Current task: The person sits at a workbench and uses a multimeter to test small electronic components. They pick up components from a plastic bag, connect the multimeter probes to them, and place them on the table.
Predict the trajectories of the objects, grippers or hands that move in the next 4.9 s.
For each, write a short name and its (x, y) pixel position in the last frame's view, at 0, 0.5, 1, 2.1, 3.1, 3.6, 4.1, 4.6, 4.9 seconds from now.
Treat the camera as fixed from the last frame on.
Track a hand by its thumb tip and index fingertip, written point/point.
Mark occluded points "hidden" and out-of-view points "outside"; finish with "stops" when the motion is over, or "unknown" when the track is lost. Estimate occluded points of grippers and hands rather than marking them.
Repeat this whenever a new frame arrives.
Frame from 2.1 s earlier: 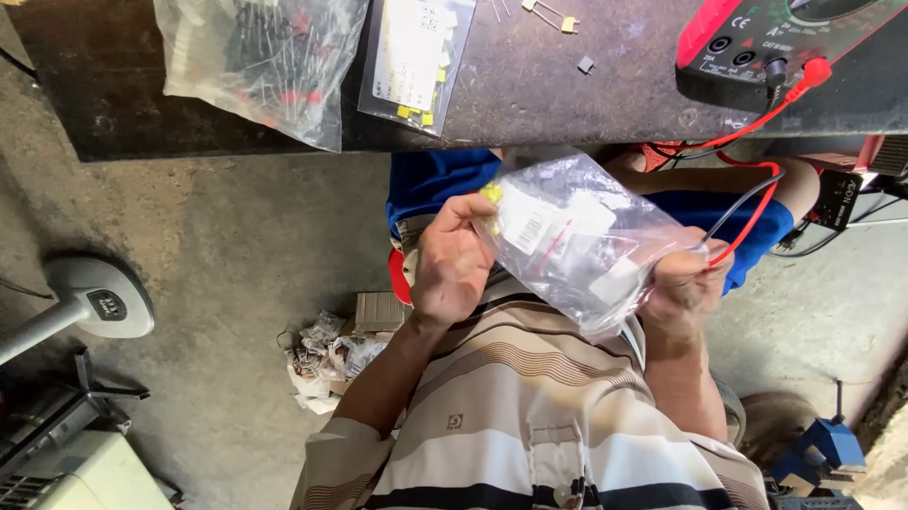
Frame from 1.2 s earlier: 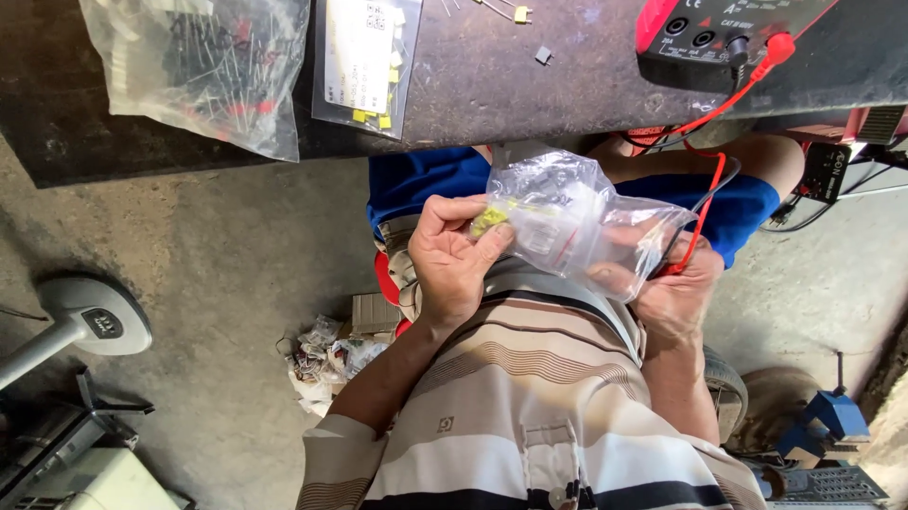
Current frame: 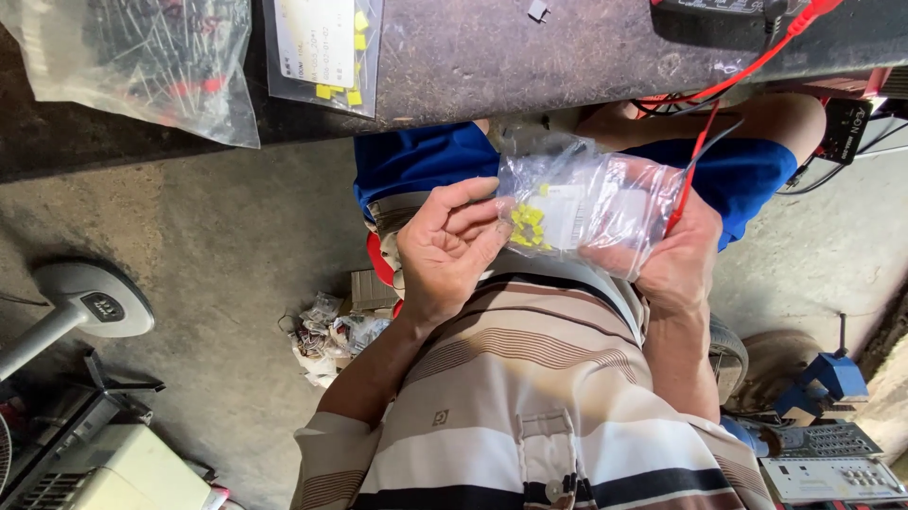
red and black multimeter probes: (671, 222) (659, 236) (690, 231) (724, 246) (672, 241) (696, 239) (691, 243) (683, 245) (682, 243)
small labelled bag of yellow capacitors: (560, 220) (557, 228) (578, 214) (641, 213) (607, 208) (644, 201) (632, 209) (626, 209) (623, 206)
small labelled bag of yellow capacitors: hidden hidden hidden hidden (557, 210) (571, 189) (579, 189) (567, 189) (564, 187)
left hand: (501, 227)/(488, 180) (511, 193)/(531, 171) (492, 181)/(533, 185) (406, 120)/(394, 114) (570, 237)/(565, 221) (557, 227)/(560, 197) (542, 226)/(562, 179) (526, 214)/(544, 171) (529, 216)/(542, 166)
right hand: (580, 244)/(621, 181) (579, 264)/(615, 208) (618, 223)/(647, 213) (661, 213)/(692, 237) (602, 222)/(617, 220) (642, 211)/(653, 203) (631, 223)/(648, 208) (618, 225)/(640, 211) (625, 222)/(640, 206)

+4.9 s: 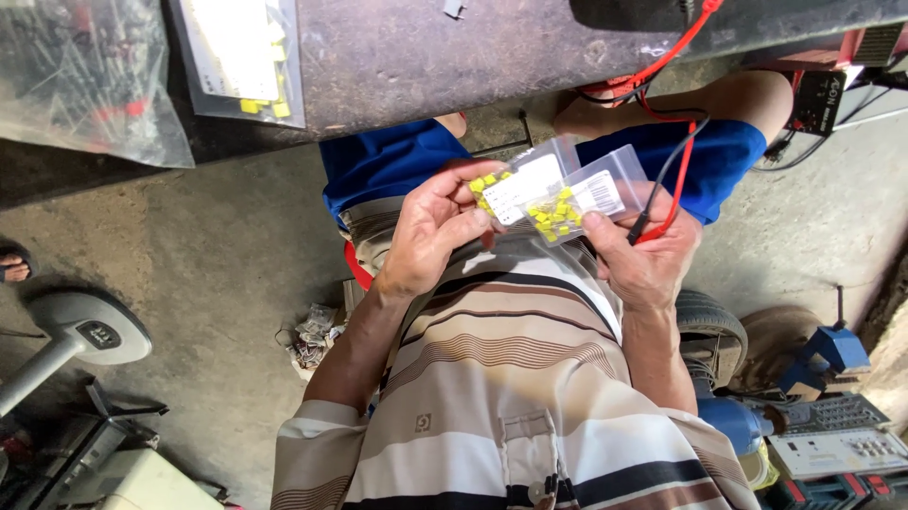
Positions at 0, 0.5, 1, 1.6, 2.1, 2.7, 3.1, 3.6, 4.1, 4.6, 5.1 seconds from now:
red and black multimeter probes: (644, 231) (632, 228) (602, 248) (588, 230) (591, 224) (604, 220) (606, 213) (593, 186) (526, 176) (526, 178) (536, 180)
small labelled bag of yellow capacitors: (585, 198) (560, 197) (525, 211) (505, 217) (525, 217) (542, 187) (534, 203) (545, 167) (483, 156) (498, 160) (484, 171)
small labelled bag of yellow capacitors: (522, 184) (506, 200) (524, 199) (545, 197) (497, 206) (533, 154) hidden hidden hidden hidden hidden
left hand: (489, 216)/(500, 165) (531, 232)/(500, 205) (518, 223)/(508, 199) (530, 240)/(518, 193) (525, 224)/(529, 199) (518, 225)/(520, 174) (510, 222)/(517, 178) (429, 109)/(402, 105) (445, 178)/(447, 177) (479, 194)/(483, 185) (472, 188)/(479, 186)
right hand: (587, 214)/(601, 197) (564, 222)/(584, 183) (530, 255)/(530, 238) (514, 251)/(540, 180) (533, 216)/(545, 208) (555, 203)/(565, 210) (543, 217)/(568, 184) (549, 174)/(559, 169) (499, 157)/(517, 182) (506, 174)/(526, 191) (497, 184)/(536, 208)

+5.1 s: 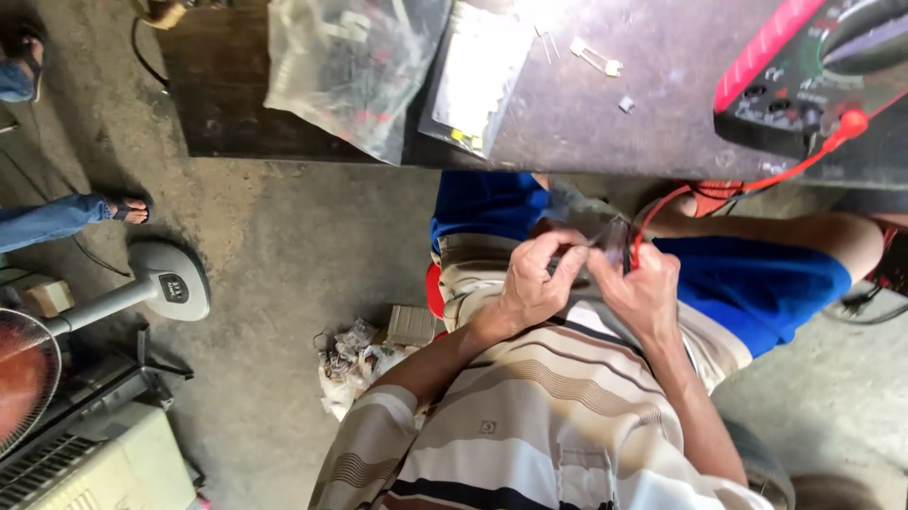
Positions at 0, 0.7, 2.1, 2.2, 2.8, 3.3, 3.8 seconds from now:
red and black multimeter probes: (630, 255) (679, 270) (656, 269) stops
labelled zip bag of larger yellow capacitors: (475, 81) (475, 81) (496, 137) (493, 140) (462, 102) stops
large plastic bag of mixed components: (352, 68) (352, 68) (352, 68) (352, 68) (352, 68) (251, 3) (236, 23)
left hand: (579, 244)/(585, 244) (502, 190)/(502, 192) (511, 183)/(501, 162) (498, 179)/(496, 168) (451, 135)/(370, 70) (246, 72)/(245, 56) (236, 103)/(227, 67)
right hand: (592, 249)/(623, 279) (644, 241)/(638, 239) (624, 254)/(619, 264) (624, 257)/(619, 267) (622, 257)/(615, 269) (623, 255)/(618, 257) (627, 253)/(620, 249)

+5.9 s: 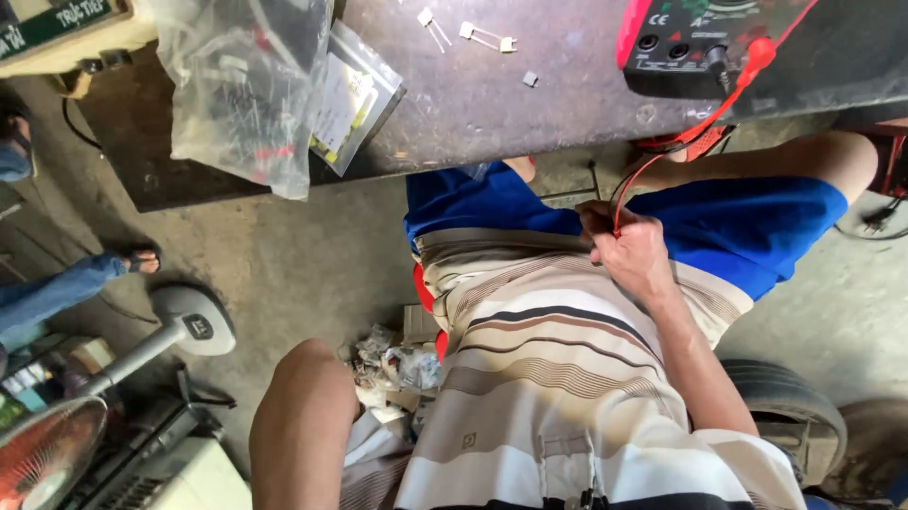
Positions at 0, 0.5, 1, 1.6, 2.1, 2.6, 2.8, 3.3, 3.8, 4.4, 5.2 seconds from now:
red and black multimeter probes: (616, 227) (618, 223) (628, 228) (625, 241) (603, 285) (623, 329) (653, 362) (692, 339) (750, 317) (633, 358) (625, 396)
red metal-framed chair: (423, 288) (423, 288) (423, 288) (431, 314) (434, 332) (436, 347) (438, 340) (424, 343) stops
right hand: (585, 219)/(581, 226) (591, 219)/(589, 223) (603, 226)/(596, 229) (594, 234)/(592, 250) (585, 277)/(580, 293) (594, 314)/(584, 313) (635, 339)/(630, 326) (694, 314)/(685, 317) (763, 303)/(758, 311) (666, 326)/(639, 359) (602, 384)/(593, 396)

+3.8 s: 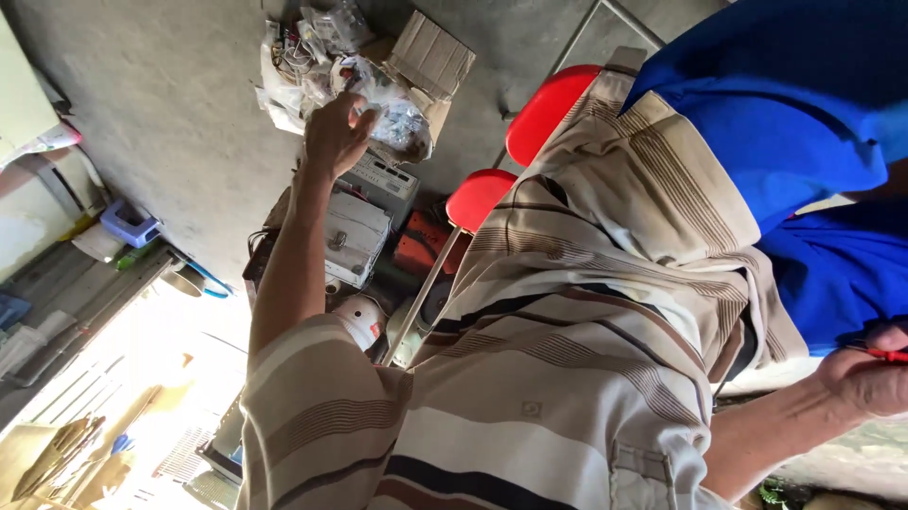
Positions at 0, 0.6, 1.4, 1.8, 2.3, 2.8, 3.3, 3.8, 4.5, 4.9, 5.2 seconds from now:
red and black multimeter probes: (882, 353) (834, 360) (765, 382) (762, 360) (771, 362) (757, 354) (767, 355) (886, 399) outside outside (879, 409)
left hand: (379, 112)/(369, 101) (670, 94)/(690, 63) outside outside outside unknown
right hand: outside/(895, 352) outside/(835, 364) (759, 359)/(722, 358) (781, 340)/(755, 340) (795, 340)/(778, 331) (763, 340)/(743, 340) (763, 340)/(739, 339) outside/(887, 371) outside outside (868, 359)/(841, 363)

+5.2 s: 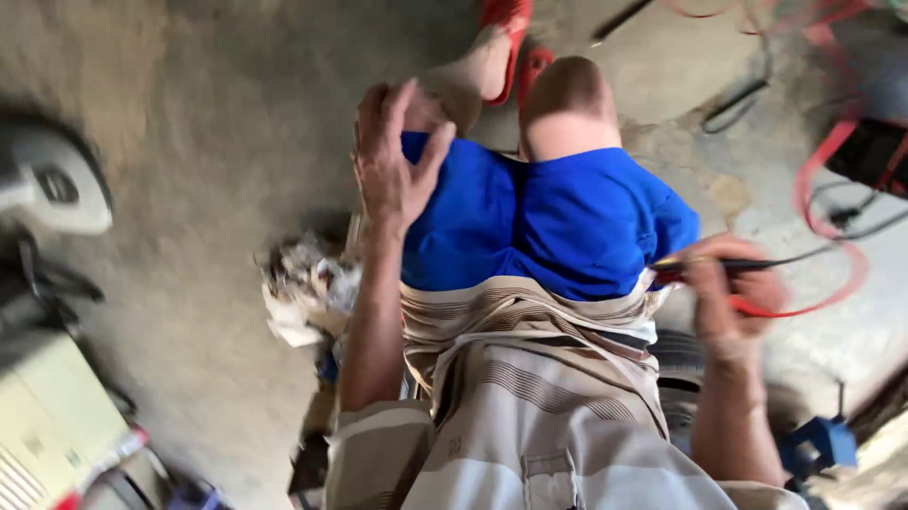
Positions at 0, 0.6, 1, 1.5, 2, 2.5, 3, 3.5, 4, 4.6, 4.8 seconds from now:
red and black multimeter probes: (731, 283) (639, 257) (654, 254) (693, 262) (631, 294) (755, 273) (681, 260) (667, 241) (697, 242) (667, 234) (664, 231)
small yellow capacitor: hidden hidden hidden hidden hidden (713, 260) (624, 239) (617, 211) (624, 227) (626, 224) (625, 218)
left hand: (446, 125)/(412, 81) (365, 129)/(352, 96) (490, 159)/(508, 116) (343, 306)/(298, 252) (444, 322)/(419, 267) (715, 271)/(736, 255) (625, 248)/(640, 242) (600, 221)/(611, 225) (616, 231)/(630, 241) (619, 225)/(625, 247) (618, 221)/(618, 243)
right hand: (693, 251)/(686, 265) (630, 236)/(631, 254) (656, 232)/(652, 244) (660, 254)/(669, 262) (590, 300)/(583, 306) (725, 246)/(712, 263) (649, 233)/(632, 257) (630, 221)/(616, 238) (739, 215)/(696, 211) (708, 217)/(661, 217) (700, 209)/(656, 211)

